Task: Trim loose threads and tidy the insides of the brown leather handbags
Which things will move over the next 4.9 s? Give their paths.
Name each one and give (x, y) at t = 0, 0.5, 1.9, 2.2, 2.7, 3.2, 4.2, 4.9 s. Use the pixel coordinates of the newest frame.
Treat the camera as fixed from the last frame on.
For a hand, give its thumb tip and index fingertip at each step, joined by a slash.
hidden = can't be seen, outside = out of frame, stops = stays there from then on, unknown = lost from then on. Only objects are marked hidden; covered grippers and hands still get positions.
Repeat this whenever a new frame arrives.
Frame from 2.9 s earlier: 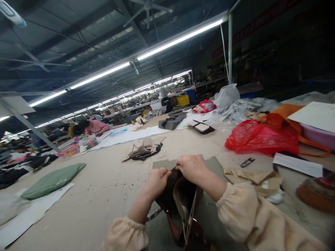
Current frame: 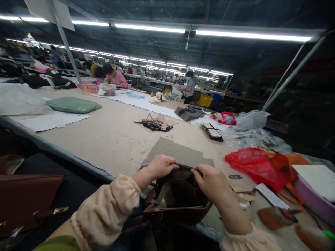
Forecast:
brown leather handbag: (178, 197) (180, 197) (182, 199) (184, 200) (183, 198) (183, 199) (184, 201) (188, 205)
left hand: (178, 167)/(176, 167) (180, 169)/(181, 164) (186, 174)/(184, 173) (192, 169)/(188, 172) (191, 170)/(189, 173) (192, 172)/(189, 174) (193, 173)/(188, 178) (202, 177)/(197, 178)
right hand: (196, 170)/(195, 173) (196, 170)/(196, 173) (201, 170)/(201, 174) (201, 171)/(204, 175) (201, 181)/(205, 184) (209, 176)/(212, 182) (209, 175)/(208, 176) (212, 177)/(210, 180)

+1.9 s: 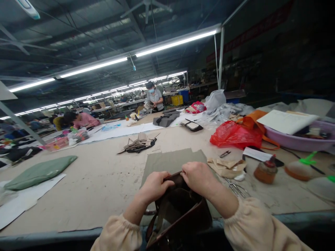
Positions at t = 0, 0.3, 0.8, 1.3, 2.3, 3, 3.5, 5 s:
brown leather handbag: (179, 211) (182, 211) (180, 209) (180, 210) (181, 212) (186, 213) (186, 216) (184, 204)
left hand: (173, 183)/(172, 182) (178, 174)/(177, 179) (177, 175)/(178, 179) (179, 177)/(178, 181) (179, 178)/(178, 185) (188, 176)/(186, 180) (185, 176)/(184, 182) (175, 168)/(173, 170)
right hand: (183, 171)/(186, 175) (184, 172)/(189, 174) (186, 182)/(192, 183) (192, 173)/(197, 176) (192, 172)/(192, 173) (194, 172)/(195, 176) (195, 180)/(188, 179) (181, 250)/(175, 218)

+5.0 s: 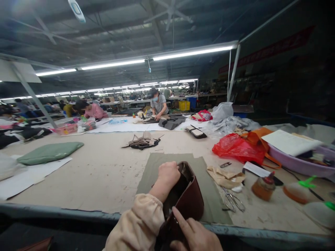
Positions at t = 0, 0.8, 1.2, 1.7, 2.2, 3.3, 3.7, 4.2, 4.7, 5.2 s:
brown leather handbag: (183, 201) (180, 205) (187, 205) (191, 202) (192, 191) (196, 193) (195, 195) (192, 196) stops
left hand: (178, 167)/(176, 169) (176, 169)/(169, 166) (176, 166)/(169, 166) (173, 163)/(168, 165) (162, 171)/(159, 181) (189, 176)/(184, 178) stops
right hand: (176, 239)/(174, 210) (206, 232)/(200, 196) (217, 219)/(205, 185) (221, 215)/(208, 182) (219, 191)/(205, 172) (208, 182)/(203, 177) (208, 180)/(202, 178) (210, 177)/(205, 176) (206, 182)/(204, 171) (205, 179)/(203, 181)

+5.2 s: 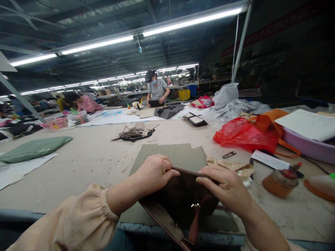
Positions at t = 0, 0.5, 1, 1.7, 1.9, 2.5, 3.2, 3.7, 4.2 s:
left hand: (179, 173)/(169, 177) (179, 173)/(170, 178) (180, 172)/(170, 177) (179, 177)/(171, 178) (179, 177)/(172, 177) (175, 175)/(169, 180) (174, 179)/(171, 182) (174, 183)/(171, 189) (174, 187)/(171, 193)
right hand: (200, 178)/(198, 180) (200, 178)/(198, 183) (199, 186)/(194, 177) (189, 179)/(187, 178) (190, 178)/(189, 181) (191, 182)/(189, 173) (192, 176)/(191, 175) (192, 177)/(190, 176) (192, 176)/(193, 179)

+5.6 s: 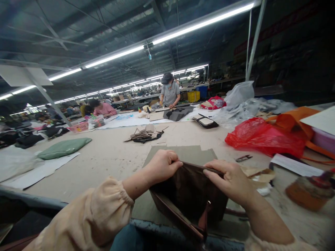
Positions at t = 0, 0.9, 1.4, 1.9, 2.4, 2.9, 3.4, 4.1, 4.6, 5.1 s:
brown leather handbag: (190, 200) (198, 201) (193, 204) (194, 206) (192, 205) (191, 205) (189, 204) (189, 206) (188, 202) (187, 202)
left hand: (182, 164)/(180, 168) (189, 173)/(180, 170) (198, 177)/(191, 174) (200, 181)/(200, 184) (192, 173)/(189, 176) (191, 172)/(190, 175) (191, 169)/(188, 172) (191, 169)/(188, 172) (190, 170)/(187, 173) (181, 170)/(179, 171)
right hand: (206, 172)/(202, 172) (205, 171)/(202, 169) (205, 174)/(203, 174) (206, 180)/(202, 177) (206, 177)/(202, 174) (206, 174)/(203, 177) (205, 173)/(203, 176) (201, 172)/(200, 176) (197, 173)/(195, 173) (199, 170)/(198, 174)

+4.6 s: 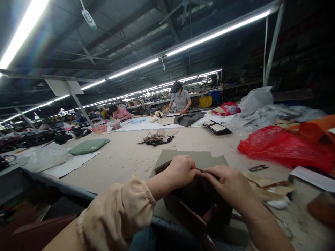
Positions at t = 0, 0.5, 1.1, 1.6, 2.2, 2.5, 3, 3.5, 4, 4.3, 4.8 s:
brown leather handbag: (196, 200) (196, 200) (195, 200) (194, 203) (194, 204) (190, 205) (188, 208) (188, 206) (187, 207) (185, 204) (186, 200)
left hand: (199, 172)/(196, 174) (190, 171)/(189, 172) (189, 166)/(186, 168) (189, 165)/(185, 167) (189, 166)/(185, 167) (182, 172)/(178, 166) (185, 171)/(185, 170) (187, 165)/(185, 166) (185, 163)/(183, 165) (184, 163)/(183, 165) (167, 170)/(172, 153)
right hand: (205, 175)/(204, 175) (207, 172)/(207, 176) (206, 172)/(206, 178) (204, 174)/(207, 181) (197, 171)/(205, 178) (201, 175)/(210, 184) (200, 179)/(211, 190) (197, 180)/(208, 191) (193, 182)/(200, 181) (186, 176)/(194, 177) (190, 170)/(197, 179)

